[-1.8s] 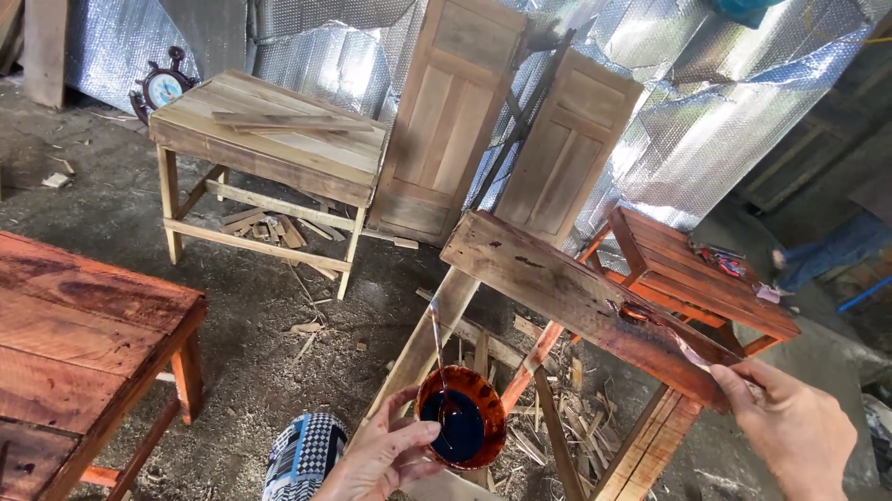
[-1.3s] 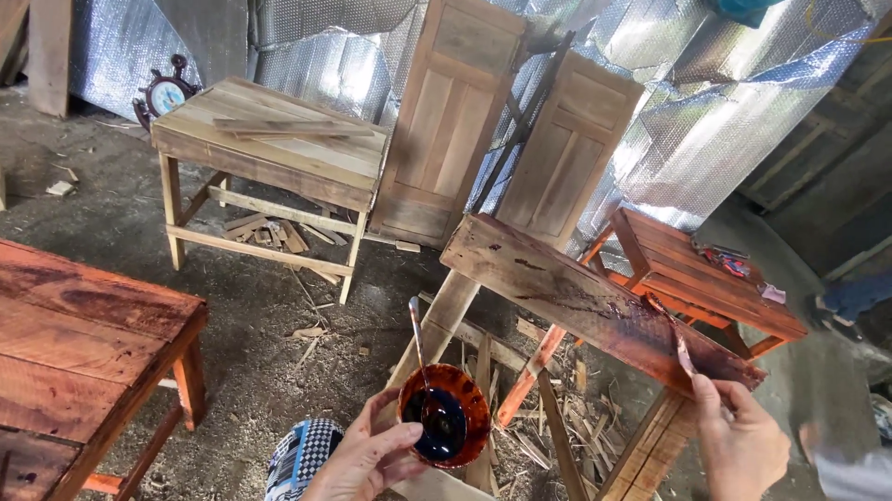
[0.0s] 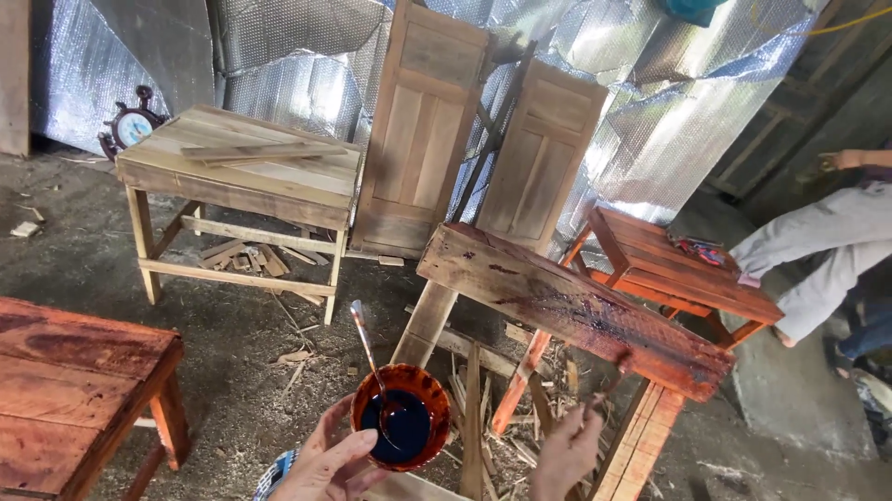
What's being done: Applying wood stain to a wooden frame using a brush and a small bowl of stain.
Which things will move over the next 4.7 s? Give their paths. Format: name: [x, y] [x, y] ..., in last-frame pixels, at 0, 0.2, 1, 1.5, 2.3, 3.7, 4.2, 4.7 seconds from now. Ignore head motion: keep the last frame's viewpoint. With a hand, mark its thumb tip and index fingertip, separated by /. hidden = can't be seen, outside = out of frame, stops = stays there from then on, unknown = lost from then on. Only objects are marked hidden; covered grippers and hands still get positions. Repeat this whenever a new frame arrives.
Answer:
small orange stain bowl with a metal spoon: [401, 416] [404, 415] [358, 401] [365, 400] [349, 399] [339, 400] [357, 389] [365, 390]
thin stain brush: [602, 390] [492, 327] [475, 325] [511, 333] [498, 339] [556, 340] [536, 293] [536, 271]
left hand: [374, 429]/[357, 404] [375, 426]/[358, 401] [328, 424]/[309, 394] [333, 426]/[313, 394] [319, 421]/[300, 391] [309, 426]/[289, 396] [325, 403]/[307, 384] [336, 407]/[317, 379]
right hand: [566, 405]/[558, 406] [492, 362]/[484, 363] [468, 354]/[464, 347] [509, 346]/[503, 347] [489, 364]/[489, 354] [519, 365]/[517, 360] [568, 317]/[559, 313] [565, 268]/[558, 264]

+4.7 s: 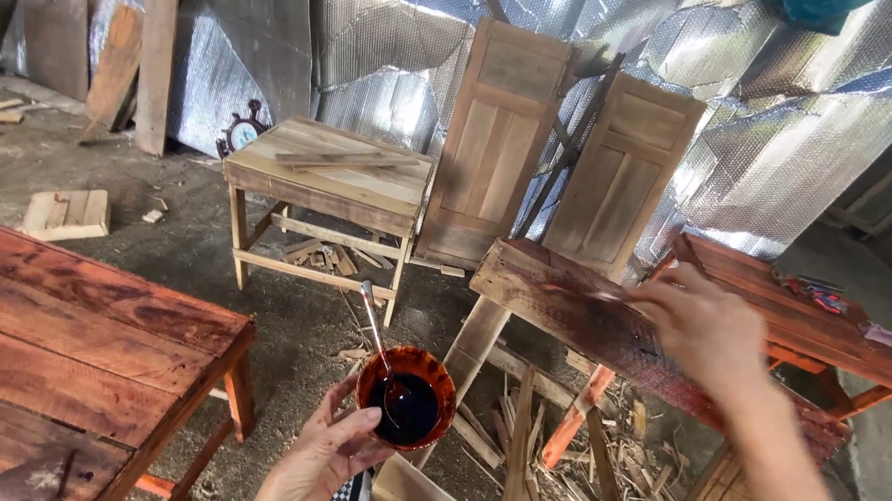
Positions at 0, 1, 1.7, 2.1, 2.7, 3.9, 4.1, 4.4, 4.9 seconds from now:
thin stain brush: [599, 295] [575, 271] [611, 294] [605, 321] [611, 318] [611, 305] [533, 260] [646, 320] [649, 316]
right hand: [634, 295]/[626, 289] [606, 274]/[597, 273] [626, 281]/[608, 282] [638, 310]/[628, 299] [638, 309]/[631, 299] [647, 295]/[635, 286] [564, 257]/[562, 254] [687, 316]/[680, 309] [682, 314]/[677, 312]

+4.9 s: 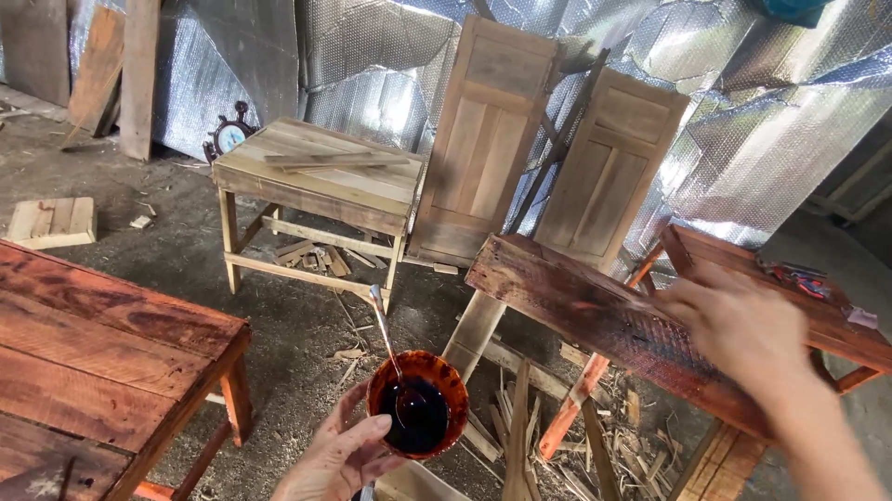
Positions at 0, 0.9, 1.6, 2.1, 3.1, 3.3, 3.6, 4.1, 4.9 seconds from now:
small orange stain bowl with a metal spoon: [418, 404] [417, 405] [419, 414] [436, 412] [430, 411] [416, 408] [400, 409] [385, 403] [418, 403]
thin stain brush: [638, 306] [677, 337] [766, 447] [745, 423] [568, 357] [642, 404] [508, 321] [502, 318] [596, 393]
left hand: [388, 416]/[371, 385] [386, 416]/[372, 387] [389, 418]/[377, 393] [404, 416]/[393, 389] [401, 422]/[387, 393] [388, 417]/[374, 391] [368, 418]/[354, 395] [350, 415]/[338, 393] [387, 418]/[375, 389]
right hand: [670, 303]/[665, 302] [712, 339]/[682, 333] [734, 473]/[741, 473] [728, 464]/[728, 479] [560, 400]/[559, 403] [603, 429]/[607, 420] [508, 365]/[507, 347] [499, 364]/[498, 348] [576, 438]/[580, 428]

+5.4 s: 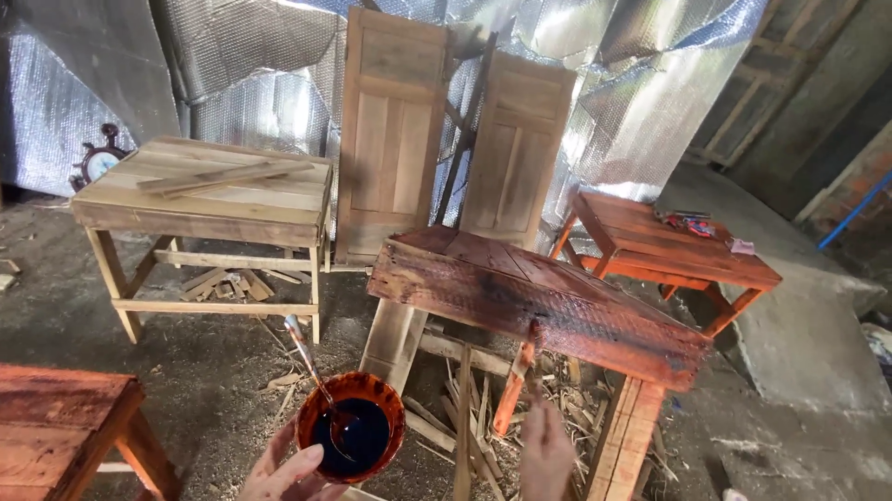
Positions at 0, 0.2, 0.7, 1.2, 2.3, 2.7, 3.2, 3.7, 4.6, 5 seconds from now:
small orange stain bowl with a metal spoon: [351, 426] [340, 429] [331, 428] [326, 424] [328, 429] [328, 429] [339, 432] [332, 432] [324, 435] [315, 432]
thin stain brush: [535, 362] [624, 371] [532, 361] [548, 347] [486, 360] [549, 379] [627, 394] [591, 372] [406, 324] [437, 325]
left hand: [318, 447]/[302, 416] [309, 452]/[292, 424] [294, 448]/[282, 427] [291, 446]/[276, 420] [294, 451]/[278, 426] [293, 450]/[278, 423] [305, 452]/[289, 426] [297, 451]/[282, 421] [288, 461]/[272, 434] [278, 457]/[261, 431]
right hand: [541, 411]/[530, 401] [584, 403]/[572, 395] [534, 393]/[521, 395] [499, 383]/[488, 379] [493, 401]/[476, 402] [539, 412]/[526, 417] [579, 409]/[566, 416] [541, 384]/[535, 391] [420, 360]/[406, 368] [434, 372]/[416, 376]

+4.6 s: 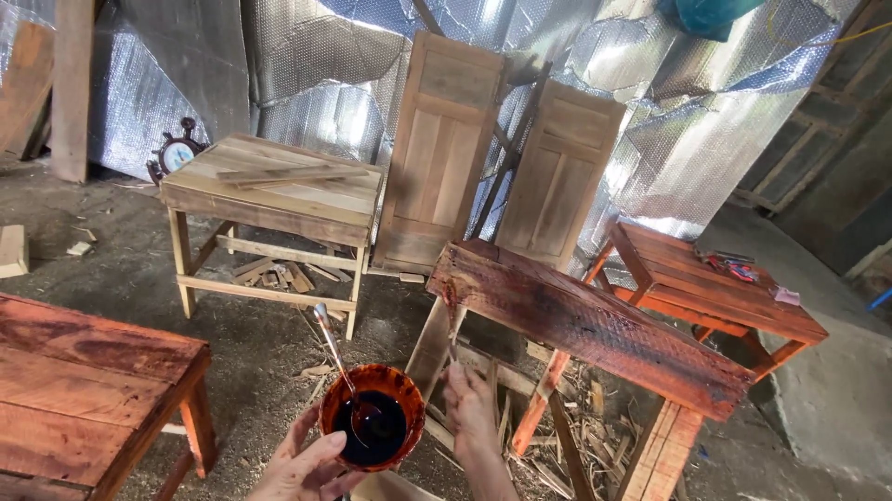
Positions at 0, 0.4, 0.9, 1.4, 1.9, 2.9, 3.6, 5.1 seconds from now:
small orange stain bowl with a metal spoon: [372, 417] [364, 413] [364, 417] [363, 416] [353, 418] [364, 416] [375, 420] [417, 432]
thin stain brush: [453, 327] [481, 332] [484, 353] [463, 325] [450, 288] [493, 347] [548, 384] [492, 452]
left hand: [341, 434]/[325, 410] [332, 429]/[315, 406] [333, 436]/[314, 410] [331, 437]/[312, 412] [320, 435]/[303, 414] [331, 434]/[314, 413] [344, 436]/[326, 412] [396, 445]/[372, 397]
right hand: [463, 362]/[448, 368] [474, 375]/[456, 377] [478, 397]/[462, 402] [465, 353]/[453, 359] [451, 328]/[437, 337] [490, 392]/[476, 396] [549, 430]/[539, 427] [531, 470]/[534, 476]

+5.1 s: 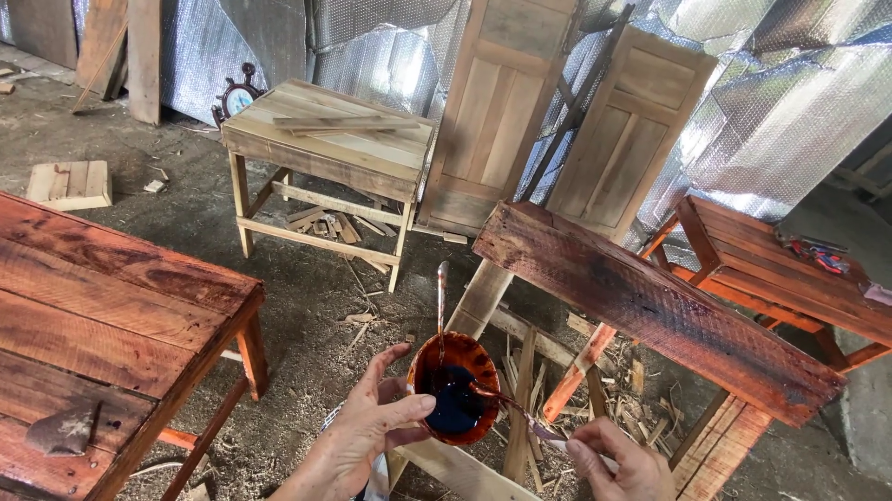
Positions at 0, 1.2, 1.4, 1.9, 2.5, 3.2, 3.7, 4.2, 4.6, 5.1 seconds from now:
small orange stain bowl with a metal spoon: [454, 388] [462, 396] [463, 396] [465, 397] [471, 401] [469, 399] [449, 396] [423, 387] [417, 390] [394, 379]
thin stain brush: [527, 416] [568, 437] [569, 438] [567, 431] [569, 420] [584, 421] [581, 321] [553, 307] [588, 309] [508, 259]
left hand: [433, 398]/[413, 349] [439, 403]/[422, 360] [439, 404]/[422, 361] [441, 403]/[424, 362] [444, 403]/[431, 366] [443, 405]/[428, 365] [423, 400]/[407, 367] [395, 393]/[382, 362] [389, 395]/[376, 366] [363, 389]/[349, 360]
right hand: [567, 440]/[569, 445] [627, 447]/[639, 460] [626, 448]/[639, 461] [622, 439]/[632, 450] [614, 425]/[622, 439] [632, 433]/[639, 446] [603, 367]/[590, 361] [558, 338]/[550, 334] [554, 335]/[548, 325] [507, 302]/[497, 294]

